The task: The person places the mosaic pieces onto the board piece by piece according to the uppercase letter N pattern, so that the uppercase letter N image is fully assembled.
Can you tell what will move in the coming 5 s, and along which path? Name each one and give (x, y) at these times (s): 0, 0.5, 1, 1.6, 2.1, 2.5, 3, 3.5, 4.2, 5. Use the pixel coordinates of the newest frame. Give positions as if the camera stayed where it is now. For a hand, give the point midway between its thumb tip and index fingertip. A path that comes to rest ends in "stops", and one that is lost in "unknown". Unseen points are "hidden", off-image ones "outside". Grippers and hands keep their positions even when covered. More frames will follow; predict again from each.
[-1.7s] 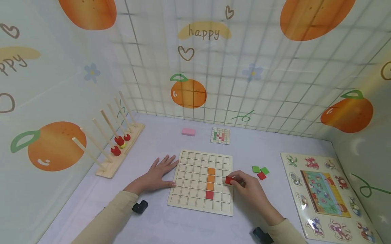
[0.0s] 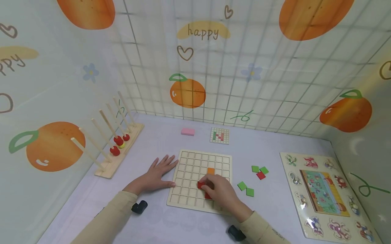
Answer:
right hand: (199, 185) (200, 186) (200, 185) (201, 184) (208, 184) (215, 185) (226, 183) (243, 178) (256, 175) (254, 177)

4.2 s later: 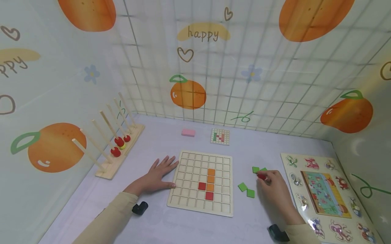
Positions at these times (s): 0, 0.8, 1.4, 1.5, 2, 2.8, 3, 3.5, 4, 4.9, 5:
red square mosaic tile: (261, 176) (256, 179) (255, 180) (254, 180) (252, 180) (242, 177) (237, 178) (224, 179) (214, 179) (200, 178) (199, 178)
right hand: (257, 176) (254, 178) (252, 180) (252, 180) (251, 178) (240, 177) (235, 177) (222, 179) (212, 178) (198, 177) (197, 177)

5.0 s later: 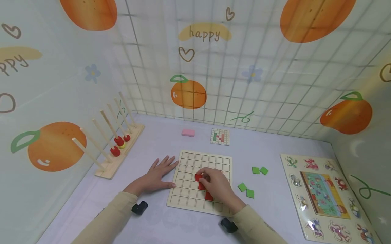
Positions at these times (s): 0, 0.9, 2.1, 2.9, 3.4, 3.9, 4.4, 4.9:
right hand: (197, 177) (193, 177) (197, 177) (217, 180) (231, 182) (240, 184) stops

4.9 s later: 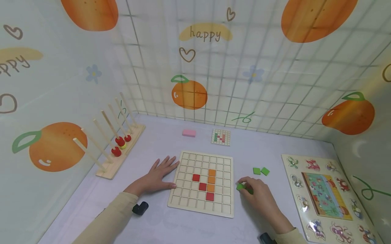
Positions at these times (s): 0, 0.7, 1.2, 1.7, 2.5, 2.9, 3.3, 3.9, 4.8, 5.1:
green square mosaic tile: (240, 186) (233, 181) (222, 176) (209, 173) (194, 171) (192, 170) stops
right hand: (238, 186) (231, 179) (221, 175) (207, 172) (193, 169) (190, 168) (188, 169) (188, 169) (190, 170) (194, 171)

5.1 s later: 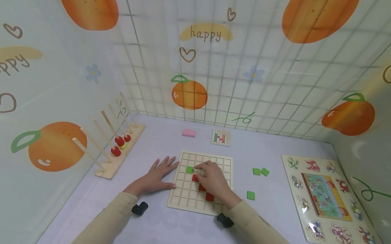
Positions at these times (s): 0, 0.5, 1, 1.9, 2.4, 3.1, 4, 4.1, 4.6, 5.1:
green square mosaic tile: (250, 195) (250, 195) (251, 195) (251, 195) (242, 188) (240, 186) (231, 180) (229, 180) (214, 178) (201, 177)
right hand: (194, 171) (209, 178) (225, 182) (247, 194) (240, 188) (237, 186) (230, 180) (227, 179) (212, 177) (199, 176)

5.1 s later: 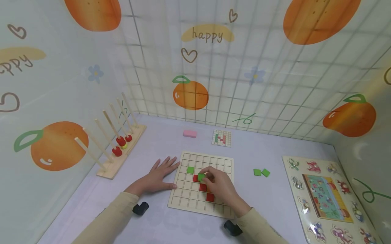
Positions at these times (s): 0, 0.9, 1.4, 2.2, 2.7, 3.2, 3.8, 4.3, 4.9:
green square mosaic tile: (202, 178) (189, 177) stops
right hand: (200, 176) (187, 176) (187, 177) (188, 177) (193, 178) (205, 179) (225, 178) (245, 175) (256, 171)

